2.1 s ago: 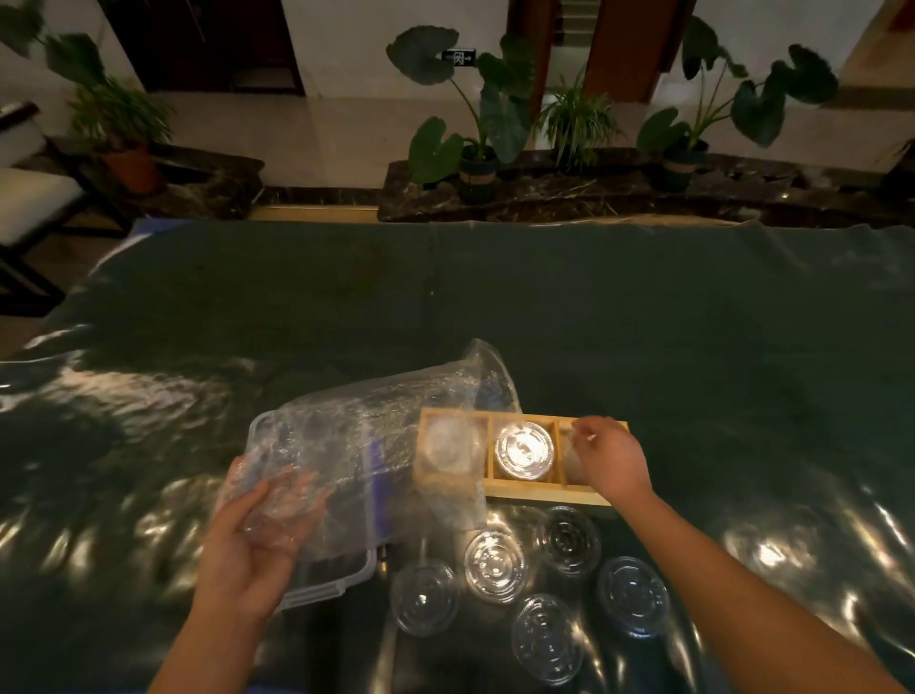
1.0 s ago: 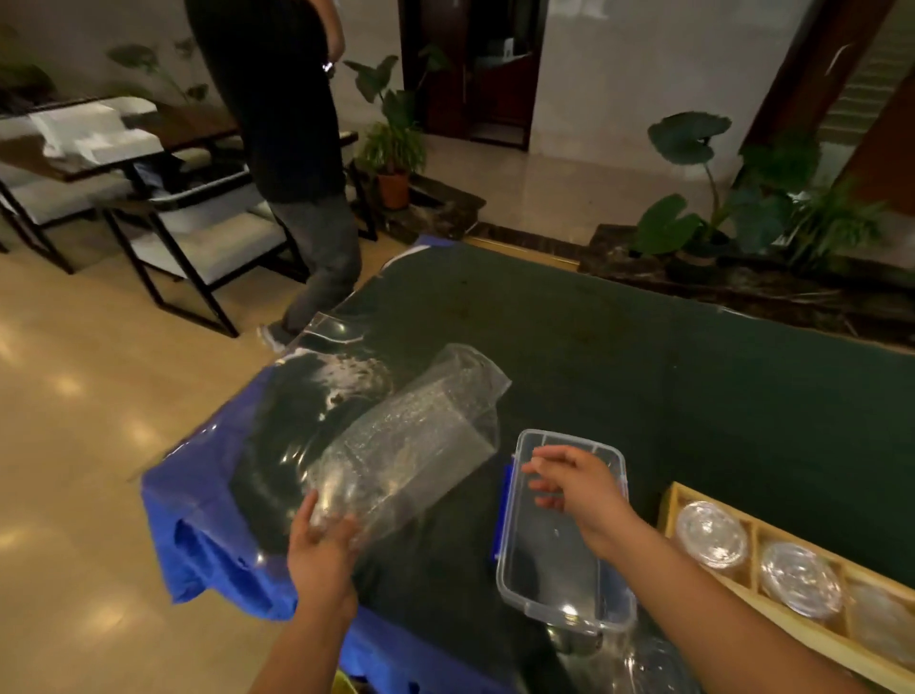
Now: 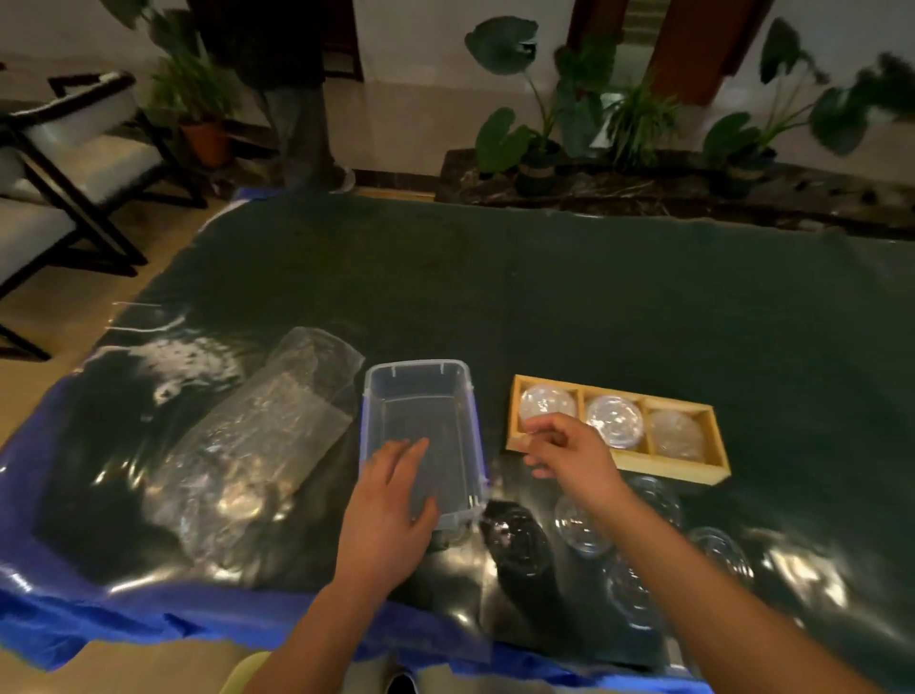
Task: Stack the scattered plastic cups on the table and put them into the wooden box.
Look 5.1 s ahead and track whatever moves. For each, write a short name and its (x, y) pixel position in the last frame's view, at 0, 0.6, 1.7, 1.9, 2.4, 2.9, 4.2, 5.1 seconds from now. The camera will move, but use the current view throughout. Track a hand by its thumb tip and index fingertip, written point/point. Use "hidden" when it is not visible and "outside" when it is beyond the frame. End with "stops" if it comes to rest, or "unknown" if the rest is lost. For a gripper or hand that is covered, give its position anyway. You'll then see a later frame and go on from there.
clear round plastic cup: (516, 538) (516, 538) (526, 549) (524, 547) (513, 550) (504, 557) (526, 532) (577, 532)
clear round plastic cup: (583, 524) (583, 524) (583, 524) (583, 524) (583, 524) (584, 522) (620, 512) (574, 532)
clear round plastic cup: (653, 504) (653, 504) (653, 504) (653, 504) (653, 504) (653, 504) (624, 512) (578, 532)
clear round plastic cup: (633, 591) (633, 591) (633, 591) (633, 591) (652, 546) (586, 521) (623, 512) (577, 532)
clear round plastic cup: (718, 558) (718, 558) (702, 566) (639, 589) (654, 547) (588, 521) (624, 512) (579, 532)
left hand: (431, 503)/(422, 445) (548, 564)/(536, 501) (533, 560)/(522, 536) (529, 557)/(519, 534) (524, 557)/(513, 537) (515, 563)/(502, 540) (540, 536)/(529, 512) (577, 518)/(575, 502)
right hand: (529, 445)/(522, 433) (711, 605)/(705, 592) (715, 564)/(725, 552) (643, 590)/(652, 570) (629, 544)/(634, 531) (596, 506)/(603, 487) (637, 507)/(644, 484) (599, 539)/(603, 514)

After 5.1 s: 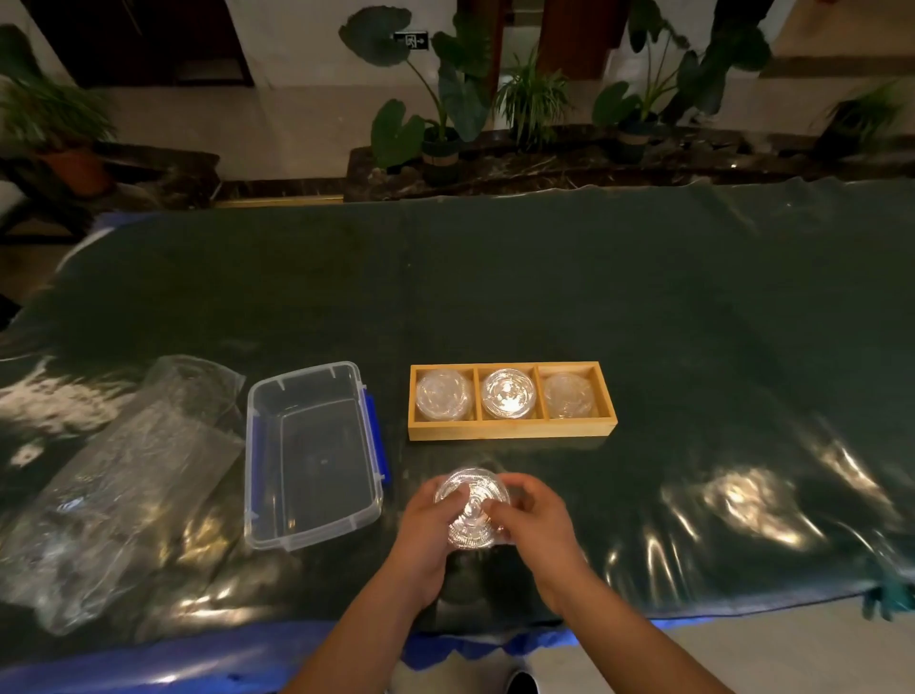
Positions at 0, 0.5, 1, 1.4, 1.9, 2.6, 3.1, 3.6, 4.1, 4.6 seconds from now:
clear round plastic cup: (472, 508) (557, 463) (591, 386) (569, 380) (568, 390) stops
clear round plastic cup: (472, 508) (558, 463) (591, 386) (570, 380) (568, 390) stops
clear round plastic cup: (472, 508) (558, 462) (591, 386) (570, 380) (568, 390) stops
clear round plastic cup: (472, 508) (558, 462) (591, 386) (570, 380) (568, 390) stops
clear round plastic cup: (472, 508) (557, 463) (591, 386) (569, 380) (568, 390) stops
left hand: (466, 494)/(467, 480) (483, 493)/(465, 458) (477, 513)/(466, 461) stops
right hand: (489, 510)/(491, 485) (575, 464)/(578, 447) (609, 384)/(614, 370) (583, 372)/(587, 364) (589, 381)/(600, 372) (551, 408)/(547, 355) (549, 410)/(550, 359) (559, 412)/(572, 363) (571, 419)/(591, 376) (575, 415)/(595, 378)

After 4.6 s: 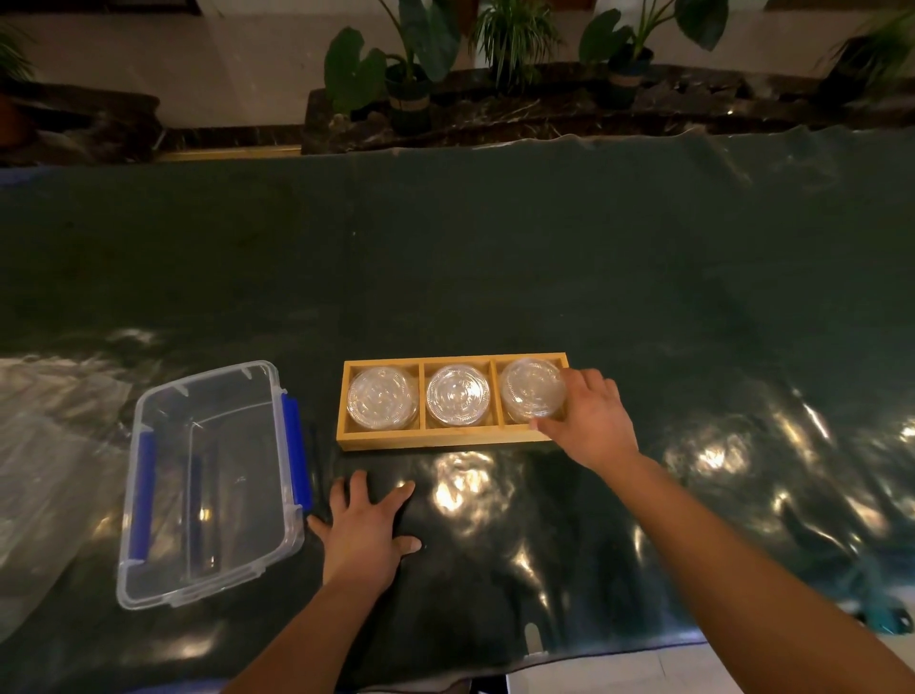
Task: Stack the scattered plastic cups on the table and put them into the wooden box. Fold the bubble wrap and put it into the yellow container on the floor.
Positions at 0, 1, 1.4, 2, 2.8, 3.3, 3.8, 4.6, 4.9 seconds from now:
clear bubble wrap bag: (57, 472) (57, 472) (57, 472) (57, 472) (57, 472) (57, 472) (57, 472) (37, 521) (75, 516)
left hand: (414, 536)/(409, 474) (414, 537)/(407, 475) (414, 537)/(409, 475) (415, 539)/(408, 476) (404, 506)/(394, 443) (190, 503)/(141, 426) outside outside outside
right hand: (534, 422)/(560, 376) (510, 427)/(507, 406) (529, 400)/(552, 360) (516, 406)/(537, 367) (493, 458)/(500, 417) (270, 450)/(283, 388) (12, 532)/(32, 474) outside outside

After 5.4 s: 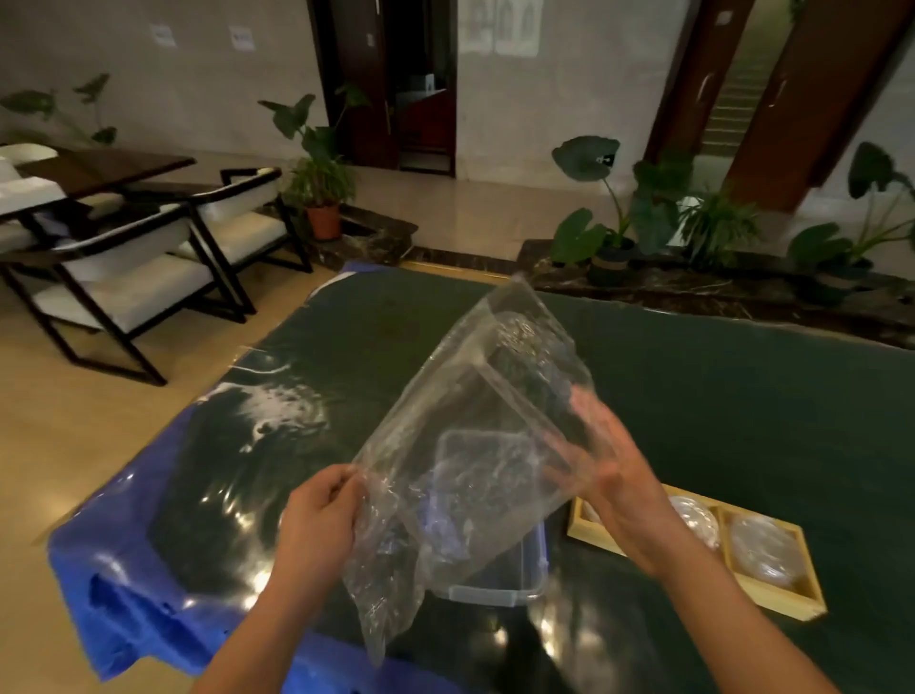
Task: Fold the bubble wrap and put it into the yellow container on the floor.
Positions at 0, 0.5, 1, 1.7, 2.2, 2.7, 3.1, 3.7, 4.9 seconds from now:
clear bubble wrap bag: (465, 451) (538, 484) (572, 433) (596, 437) (623, 498) (625, 497) (637, 507) (634, 592) (611, 569)
left hand: (357, 482)/(378, 487) (447, 499)/(466, 493) (472, 484)/(488, 478) (544, 484)/(537, 476) (533, 592)/(538, 530) (534, 509)/(543, 494) (530, 510)/(553, 483) (534, 521)/(555, 491) (556, 526)/(572, 472)
right hand: (556, 467)/(568, 397) (744, 412)/(714, 396) (675, 536)/(679, 511) (710, 585)/(714, 560) (759, 534)/(727, 525) (758, 540)/(745, 521) (764, 567)/(758, 496) (764, 546)/(748, 527) (726, 550)/(722, 513)

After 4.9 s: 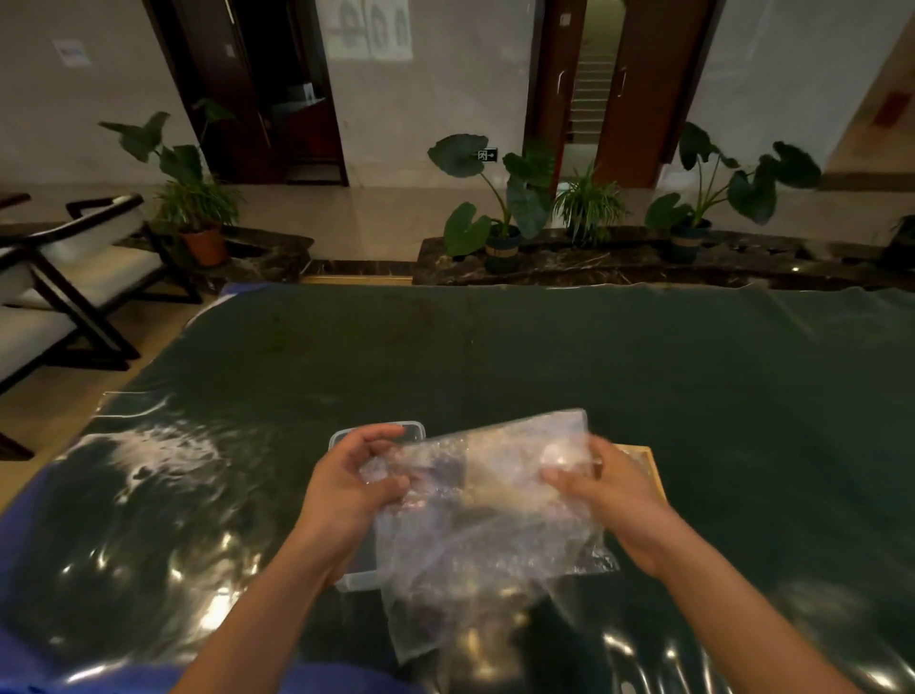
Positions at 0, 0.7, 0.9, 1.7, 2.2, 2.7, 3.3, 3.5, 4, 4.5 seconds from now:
clear bubble wrap bag: (489, 518) (476, 453) (480, 487) (493, 487) (488, 536) (475, 489) (466, 463) (468, 481) (474, 495) (501, 513)
left hand: (409, 488)/(407, 435) (415, 495)/(375, 426) (414, 468)/(333, 400) (436, 481)/(440, 450) (408, 472)/(436, 460) (427, 490)/(411, 405) (435, 513)/(421, 467) (435, 494)/(380, 422) (450, 484)/(454, 468) (443, 494)/(462, 479)
right hand: (543, 470)/(550, 443) (559, 466)/(562, 442) (563, 461)/(559, 442) (517, 485)/(516, 464) (521, 492)/(517, 487) (575, 434)/(560, 406) (501, 489)/(507, 461) (512, 493)/(516, 476) (503, 501)/(501, 466) (526, 512)/(519, 470)

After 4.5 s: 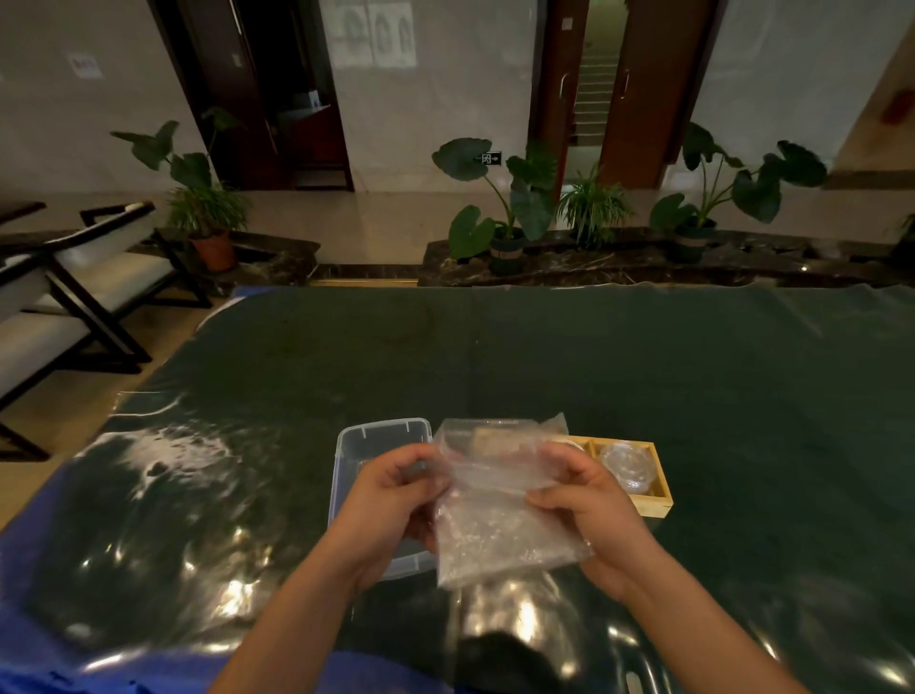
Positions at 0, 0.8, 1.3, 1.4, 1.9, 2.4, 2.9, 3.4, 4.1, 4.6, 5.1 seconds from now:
clear bubble wrap bag: (503, 501) (459, 486) (406, 503) (387, 512) (213, 603) outside outside outside outside outside outside
left hand: (447, 483)/(465, 468) (439, 496)/(400, 437) (387, 530)/(380, 496) (372, 545)/(363, 513) (181, 665)/(181, 658) outside outside outside outside outside outside
right hand: (528, 500)/(520, 459) (487, 491)/(493, 448) (444, 470)/(440, 471) (430, 477)/(428, 477) (257, 590)/(261, 548) outside outside/(139, 679) (129, 687)/(119, 653) (146, 672)/(132, 644) stops

